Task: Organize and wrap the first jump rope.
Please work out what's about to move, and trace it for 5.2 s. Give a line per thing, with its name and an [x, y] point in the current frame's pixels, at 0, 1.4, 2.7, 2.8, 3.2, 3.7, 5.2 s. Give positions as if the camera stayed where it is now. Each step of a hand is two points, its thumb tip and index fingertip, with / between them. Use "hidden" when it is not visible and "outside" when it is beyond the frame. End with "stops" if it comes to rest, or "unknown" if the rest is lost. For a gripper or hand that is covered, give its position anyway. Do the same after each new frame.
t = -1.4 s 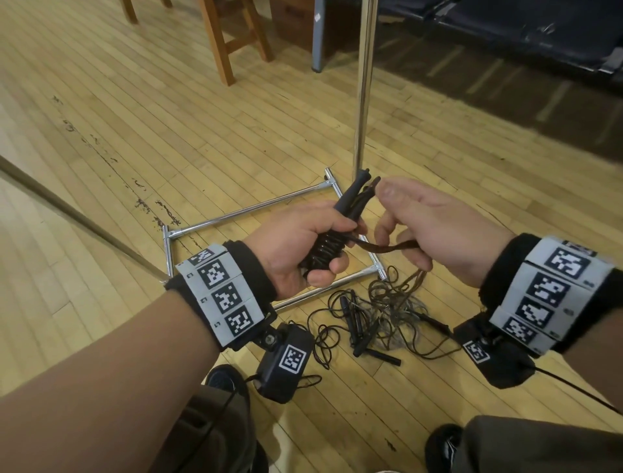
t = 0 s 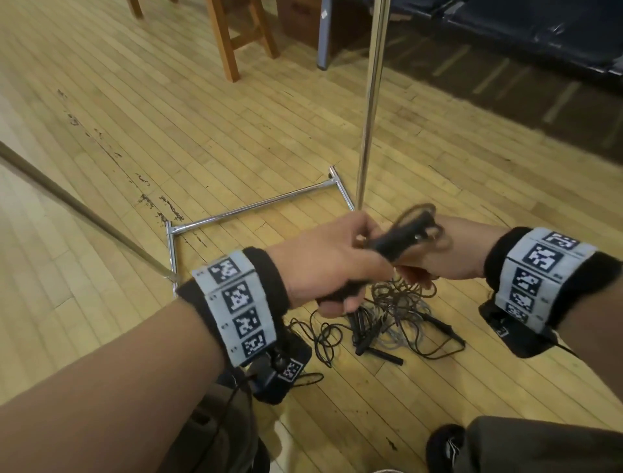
dark brown jump rope: [385, 249] [399, 246] [395, 304] [389, 294] [347, 218] [400, 280] [403, 349]
left hand: [385, 274]/[381, 250] [415, 254]/[398, 232] [397, 328]/[385, 317] [382, 315]/[372, 310] [358, 233]/[357, 223] [417, 304]/[392, 296] [413, 372]/[368, 367]
right hand: [384, 261]/[386, 268] [379, 271]/[373, 288] [384, 266]/[393, 274] [385, 257]/[398, 263] [368, 248]/[371, 265] [388, 253]/[396, 267] [367, 301]/[367, 292]

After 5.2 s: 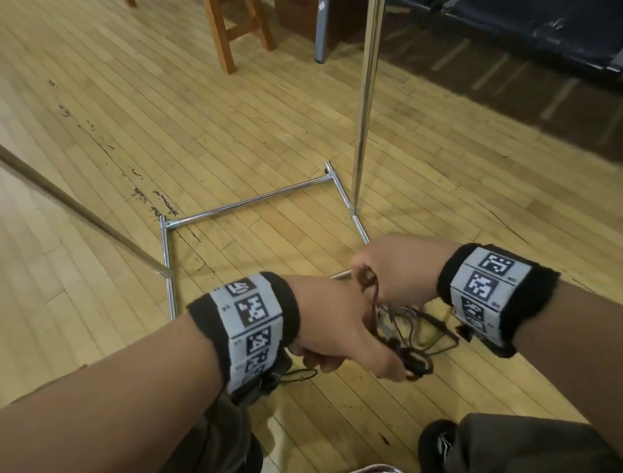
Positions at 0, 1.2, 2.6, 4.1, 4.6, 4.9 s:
dark brown jump rope: [394, 346] [318, 199] [339, 253] [344, 215] [352, 198] [354, 185]
left hand: [403, 370]/[358, 364] [338, 229]/[328, 218] [380, 244]/[368, 255] [356, 159]/[364, 185] [366, 166]/[369, 168] [363, 174]/[359, 176]
right hand: [359, 297]/[359, 289] [358, 246]/[372, 274] [370, 240]/[367, 257] [385, 186]/[379, 167] [393, 153]/[403, 142] [384, 150]/[374, 150]

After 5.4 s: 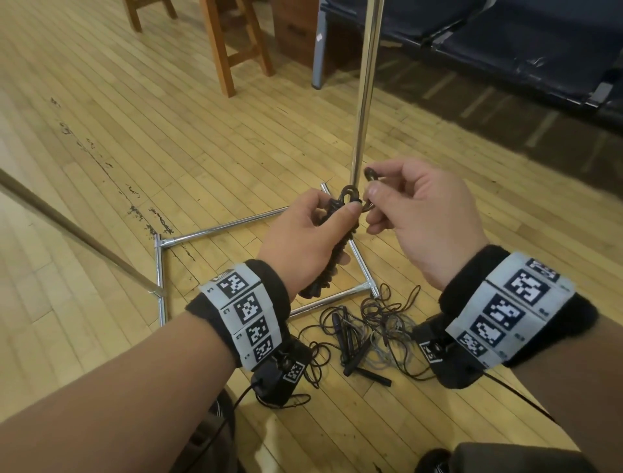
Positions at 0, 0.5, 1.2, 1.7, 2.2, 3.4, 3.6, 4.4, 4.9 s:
dark brown jump rope: [337, 239] [332, 221] [340, 223] [349, 225] [350, 220] [340, 256] stops
left hand: [356, 205]/[342, 215] [355, 211]/[345, 207] [362, 228]/[350, 213] [367, 235]/[357, 214] [378, 214]/[365, 212] [353, 201]/[357, 221] [353, 200]/[359, 217] [361, 196]/[367, 217] [358, 200]/[364, 221]
right hand: [373, 188]/[366, 171] [371, 204]/[352, 196] [364, 207]/[356, 191] [367, 211]/[368, 207] [370, 209]/[371, 207] [363, 208]/[351, 201] [364, 208]/[354, 204] [364, 208]/[364, 209] [365, 210]/[357, 183]

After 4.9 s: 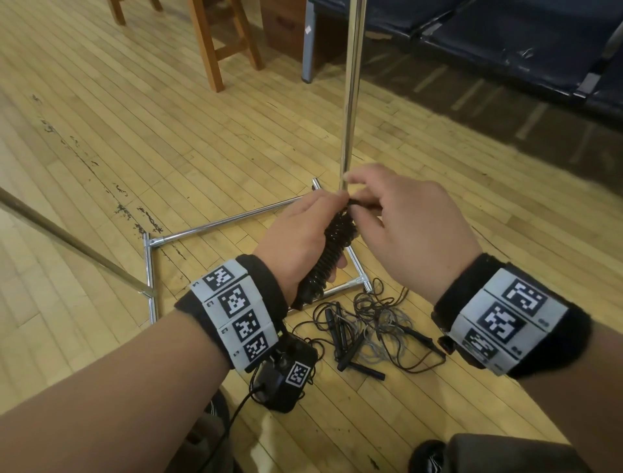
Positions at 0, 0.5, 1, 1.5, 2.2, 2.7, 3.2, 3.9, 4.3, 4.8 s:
dark brown jump rope: [329, 252] [324, 256] [306, 275] [308, 257] [338, 224] [343, 230] [345, 220] [363, 210] [319, 252] [321, 232]
left hand: [344, 194]/[351, 215] [344, 194]/[353, 216] [350, 225]/[361, 239] [332, 203]/[340, 217] [314, 204]/[320, 201] [323, 232]/[323, 234] [324, 229]/[343, 227] [308, 221]/[323, 230] [319, 223]/[336, 223] [321, 215]/[324, 194]
right hand: [351, 204]/[342, 176] [355, 206]/[340, 196] [358, 243]/[335, 229] [337, 209]/[318, 199] [336, 244]/[326, 204] [327, 246]/[341, 231] [328, 236]/[338, 209] [342, 229]/[336, 211] [330, 245]/[322, 221] [337, 205]/[332, 214]

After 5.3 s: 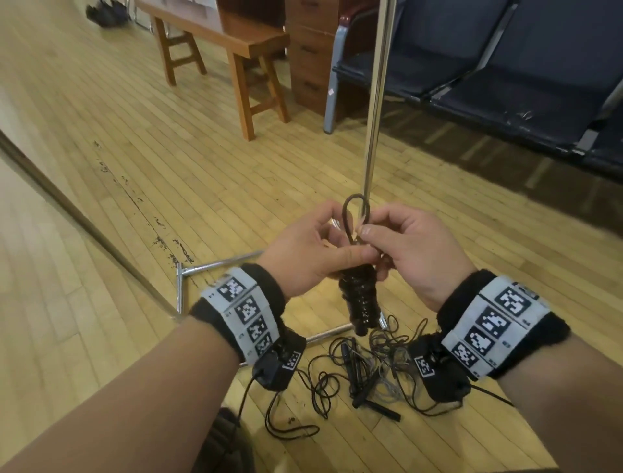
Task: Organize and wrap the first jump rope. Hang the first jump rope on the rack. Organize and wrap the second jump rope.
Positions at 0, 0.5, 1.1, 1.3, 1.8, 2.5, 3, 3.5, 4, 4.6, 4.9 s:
dark brown jump rope: [359, 283] [380, 15] outside outside outside outside hidden hidden hidden hidden hidden
black jump rope: [360, 382] [360, 382] [360, 382] [360, 382] [360, 382] [360, 382] [360, 382] [360, 382] [360, 382] [355, 362] [361, 346]
left hand: [374, 250]/[355, 233] outside outside outside outside [397, 304]/[398, 321] [334, 338]/[335, 341] [350, 374]/[350, 375] [364, 399]/[365, 402] [339, 376]/[352, 363] [364, 362]/[361, 363]
right hand: [363, 230]/[359, 235] outside outside outside outside [451, 266]/[467, 289] [363, 314]/[365, 320] [369, 364]/[369, 370] [384, 376]/[383, 383] [372, 353]/[378, 358] [369, 355]/[375, 358]

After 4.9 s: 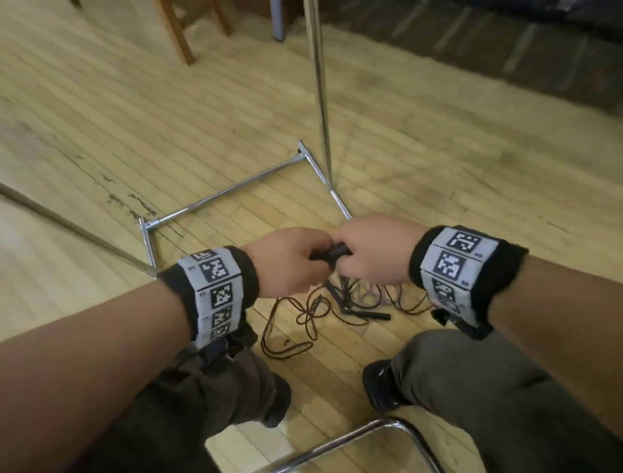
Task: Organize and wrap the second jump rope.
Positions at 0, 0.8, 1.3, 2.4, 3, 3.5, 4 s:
black jump rope: [332, 257] [273, 185] [277, 183] [242, 173] [254, 191] [217, 161] [277, 200]
left hand: [330, 269]/[326, 270] [283, 134]/[289, 140] [307, 146]/[296, 181] [249, 121]/[243, 138] [272, 152]/[281, 149] [183, 103]/[181, 117] [299, 162]/[305, 174]
right hand: [335, 261]/[342, 263] [341, 160]/[344, 173] [294, 168]/[285, 178] [314, 156]/[328, 181] [316, 163]/[325, 184] [357, 171]/[373, 192] [306, 166]/[309, 185]

